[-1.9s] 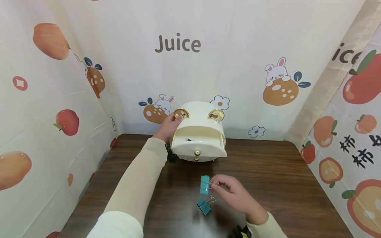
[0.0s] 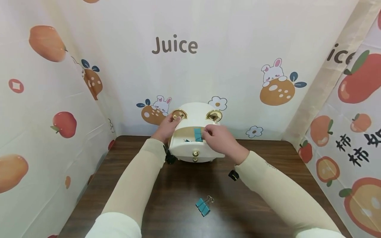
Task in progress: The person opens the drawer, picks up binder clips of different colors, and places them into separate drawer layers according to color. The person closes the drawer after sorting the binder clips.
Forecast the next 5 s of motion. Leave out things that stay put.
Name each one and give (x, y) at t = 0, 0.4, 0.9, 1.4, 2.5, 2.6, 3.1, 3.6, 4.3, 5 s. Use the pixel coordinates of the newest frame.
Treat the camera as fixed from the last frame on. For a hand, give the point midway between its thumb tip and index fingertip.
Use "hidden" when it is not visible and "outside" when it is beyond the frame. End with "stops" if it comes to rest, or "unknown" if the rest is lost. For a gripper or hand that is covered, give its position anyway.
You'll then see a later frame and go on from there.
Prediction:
teal binder clip: (198, 135) (194, 139) (191, 140) stops
right hand: (203, 136) (200, 141) (196, 139) (198, 133) (209, 162) (208, 167) (205, 178) (202, 186) (201, 206) (202, 207)

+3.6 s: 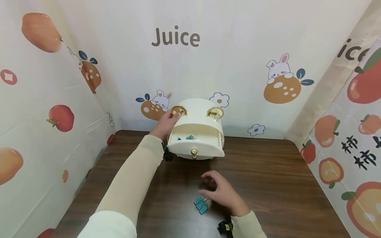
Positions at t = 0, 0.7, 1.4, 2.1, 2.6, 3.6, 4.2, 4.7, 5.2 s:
teal binder clip: (201, 206) (199, 205) (200, 204) (201, 193) (203, 186) (207, 179) (219, 163) (222, 151) (220, 138)
right hand: (201, 185) (199, 205) (200, 206) (202, 194) (205, 185) (208, 179) (221, 163) (224, 150) (223, 138)

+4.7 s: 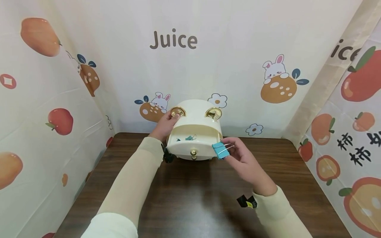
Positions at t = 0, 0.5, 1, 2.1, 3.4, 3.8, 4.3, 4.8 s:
teal binder clip: (221, 150) (219, 138) (210, 132) (201, 136) (196, 139) stops
right hand: (223, 150) (222, 137) (211, 131) (202, 134) (194, 136) (194, 135) (196, 136) (208, 132)

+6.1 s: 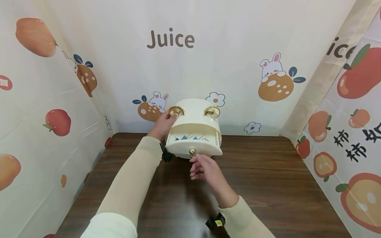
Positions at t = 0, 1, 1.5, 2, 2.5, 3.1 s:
cream drawer with gold knob: (193, 147) (193, 147) (194, 143) (194, 139) (193, 135) (193, 131)
right hand: (193, 159) (190, 153) (192, 148) (192, 144) (192, 139) (192, 135)

